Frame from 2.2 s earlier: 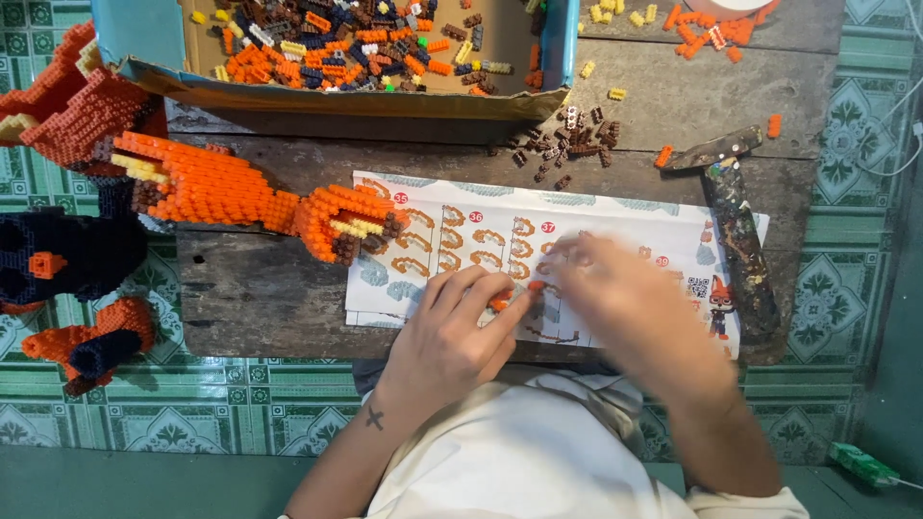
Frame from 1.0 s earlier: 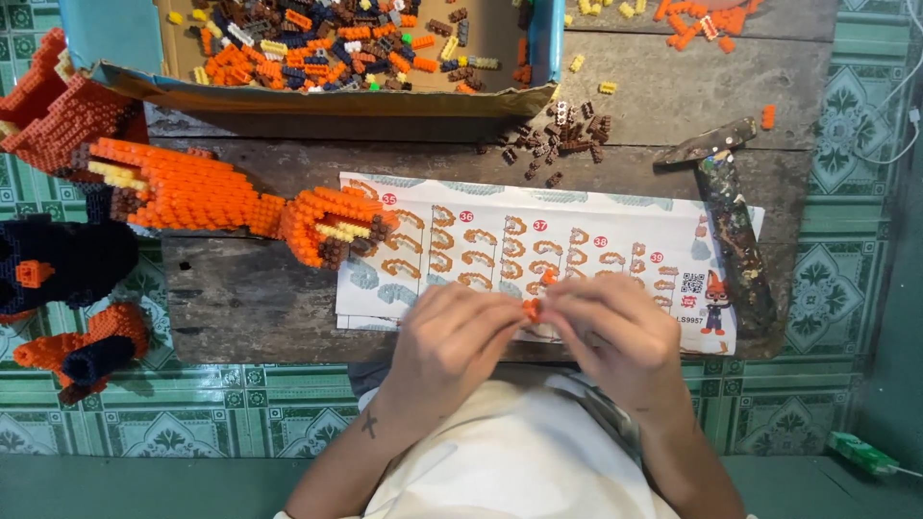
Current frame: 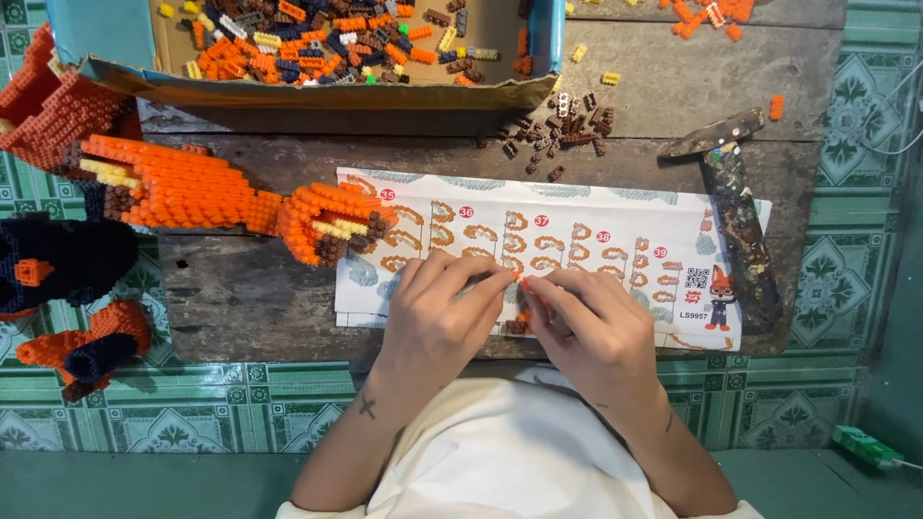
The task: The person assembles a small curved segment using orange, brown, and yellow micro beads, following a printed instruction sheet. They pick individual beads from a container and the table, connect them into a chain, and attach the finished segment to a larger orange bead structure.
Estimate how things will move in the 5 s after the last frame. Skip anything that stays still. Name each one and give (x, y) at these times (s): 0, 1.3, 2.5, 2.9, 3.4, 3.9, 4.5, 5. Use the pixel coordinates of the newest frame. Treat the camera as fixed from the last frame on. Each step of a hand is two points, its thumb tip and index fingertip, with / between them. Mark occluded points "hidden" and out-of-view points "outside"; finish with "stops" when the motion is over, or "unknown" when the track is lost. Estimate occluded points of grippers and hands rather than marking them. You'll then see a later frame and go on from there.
curved orange and brown bead segment: (526, 304) (529, 304) (523, 303) (523, 303) (529, 306) (535, 309) (536, 307) (543, 312)
left hand: (500, 279)/(511, 275) (504, 281)/(512, 274) (508, 283)/(509, 282) (505, 280)/(508, 277) (592, 209)/(602, 209) (655, 37)/(684, 23) (642, 38)/(673, 12) (553, 243)/(576, 205)
right hand: (537, 287)/(527, 278) (532, 293)/(524, 280) (525, 293)/(522, 281) (527, 296)/(517, 276) (528, 298)/(523, 280) (531, 294)/(533, 275) (532, 295)/(534, 280) (528, 302)/(537, 294)

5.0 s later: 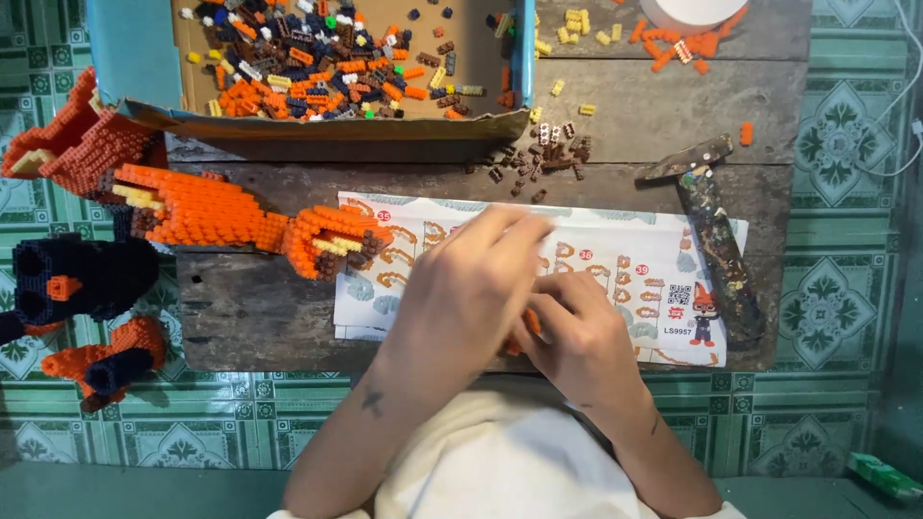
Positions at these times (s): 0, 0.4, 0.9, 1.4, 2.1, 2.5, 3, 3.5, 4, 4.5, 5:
curved orange and brown bead segment: (529, 324) (531, 331) (528, 323) (521, 323) (514, 319) (510, 318) (520, 324) (522, 321) (524, 298) (528, 301) (528, 313)
left hand: (526, 258)/(544, 222) (481, 292)/(481, 287) (485, 298)/(487, 299) (481, 296)/(486, 293) (479, 297)/(486, 293) (481, 296)/(484, 295) (496, 320)/(494, 312) (503, 349)/(502, 334) (502, 336)/(517, 321) (500, 313)/(508, 311) (488, 292)/(501, 288)
right hand: (515, 315)/(522, 307) (512, 302)/(507, 298) (513, 297)/(505, 293) (514, 296)/(502, 295) (508, 298)/(496, 298) (498, 303)/(486, 300) (680, 76)/(662, 56) (613, 142)/(605, 149) (511, 323)/(511, 324) (520, 313)/(514, 314) (530, 291)/(517, 287)

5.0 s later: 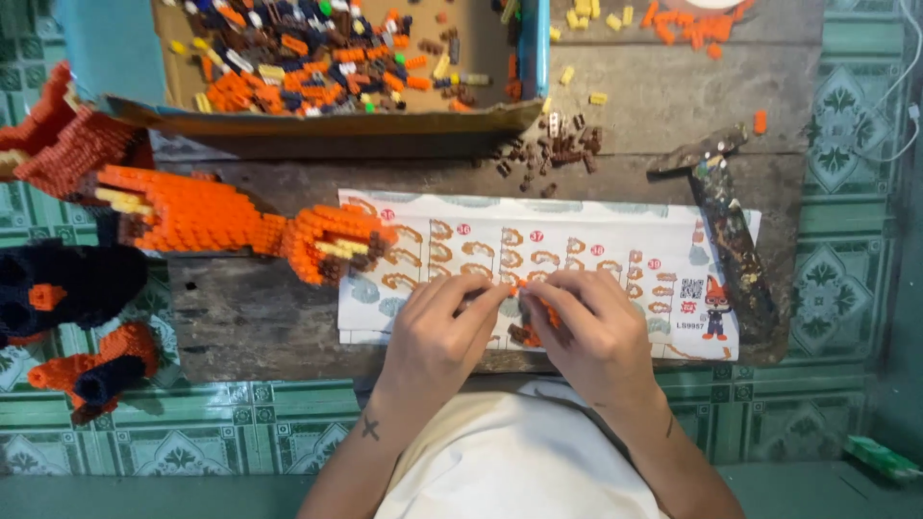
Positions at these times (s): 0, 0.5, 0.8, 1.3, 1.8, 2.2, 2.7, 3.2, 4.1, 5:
left hand: (495, 292)/(509, 288) (498, 292)/(506, 288) (499, 293)/(505, 288) (499, 292)/(505, 287) (501, 293)/(505, 287) (503, 294)/(506, 287) (501, 291)/(504, 286) (502, 293)/(502, 289) (499, 212)/(516, 174) (506, 264)/(527, 247)
right hand: (539, 290)/(527, 286) (534, 289)/(524, 284) (531, 287)/(520, 284) (533, 286)/(519, 283) (528, 289)/(518, 284) (526, 289)/(517, 284) (525, 287)/(515, 288) (520, 296)/(508, 290) (569, 190)/(554, 183) (563, 282)/(566, 268)

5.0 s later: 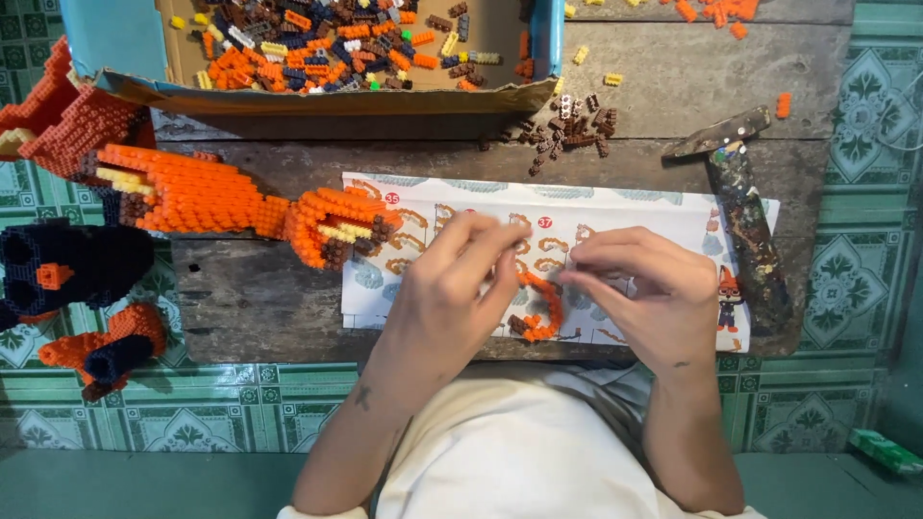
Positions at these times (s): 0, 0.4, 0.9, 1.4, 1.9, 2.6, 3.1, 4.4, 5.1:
brown bead: (521, 242) (485, 289) (507, 295) (509, 295) (513, 296) (507, 305) (505, 317) (502, 284) (505, 285)
brown bead: (564, 272) (547, 283) (517, 296) (519, 296) (522, 297) (516, 306) (512, 317) hidden hidden
left hand: (510, 250)/(532, 233) (482, 294)/(494, 282) (504, 302)/(507, 290) (507, 303)/(509, 292) (512, 302)/(512, 294) (508, 313)/(510, 304) (498, 318)/(510, 309) (497, 286)/(498, 280) (499, 285)/(498, 280)
right hand: (568, 271)/(572, 256) (560, 284)/(554, 266) (533, 301)/(527, 293) (534, 303)/(529, 293) (535, 303)/(532, 291) (526, 310)/(522, 304) (520, 310)/(523, 309) (522, 284)/(511, 282) (523, 285)/(513, 284)

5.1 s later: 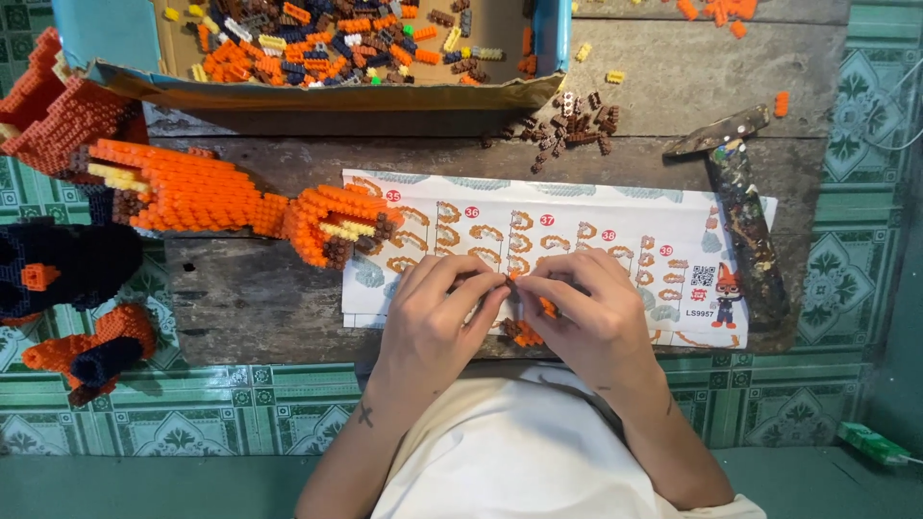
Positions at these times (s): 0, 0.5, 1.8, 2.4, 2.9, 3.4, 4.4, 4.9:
curved orange and brown bead segment: (537, 310) (535, 309) (530, 310) (522, 310) (519, 309) (532, 306) (547, 313) (557, 306)
left hand: (504, 284)/(504, 279) (504, 284)/(504, 279) (504, 282)/(505, 272) (495, 294)/(497, 264) (491, 294)/(501, 269) (501, 284)/(516, 270) (512, 309)/(516, 295) (512, 327)/(514, 295)
right hand: (528, 284)/(519, 282) (526, 288)/(519, 285) (519, 291)/(511, 280) (519, 298)/(512, 280) (513, 305)/(502, 278) (591, 267)/(575, 251) (605, 5)/outside (619, 262)/(619, 241)

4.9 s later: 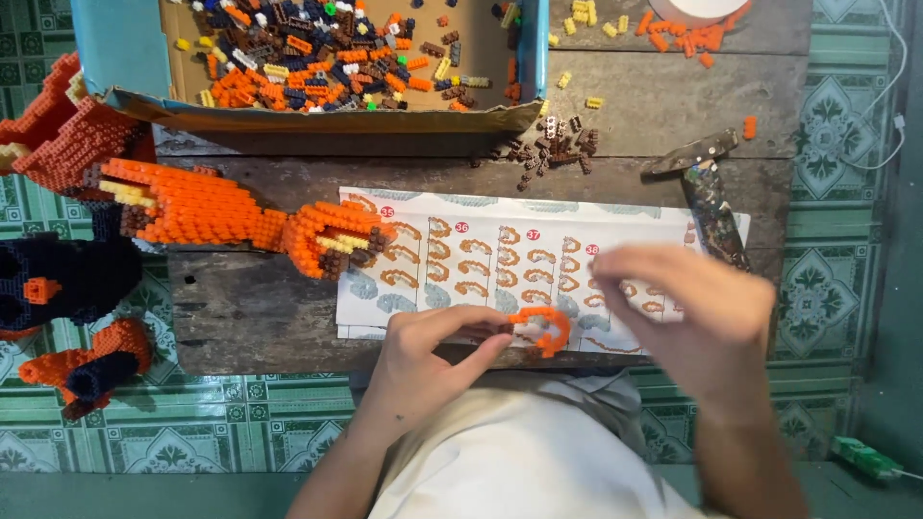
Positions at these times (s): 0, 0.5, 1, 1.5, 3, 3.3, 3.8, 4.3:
yellow bead: (593, 268) (537, 330) (533, 333) (531, 331) hidden hidden hidden hidden
yellow bead: hidden hidden hidden hidden hidden (563, 27) (590, 143) (569, 288)
left hand: (503, 347)/(505, 317) (518, 350)/(518, 319) (517, 352)/(516, 321) (516, 352)/(517, 321) (508, 331)/(509, 307) (503, 318)/(507, 309) (505, 330)/(515, 305) (510, 313)/(517, 306)
right hand: (604, 285)/(602, 265) (543, 345)/(549, 338) (537, 342)/(544, 342) (533, 341)/(541, 339) (608, 212)/(598, 198) (563, 50)/(567, 31) (598, 141)/(597, 142) (576, 298)/(569, 296)

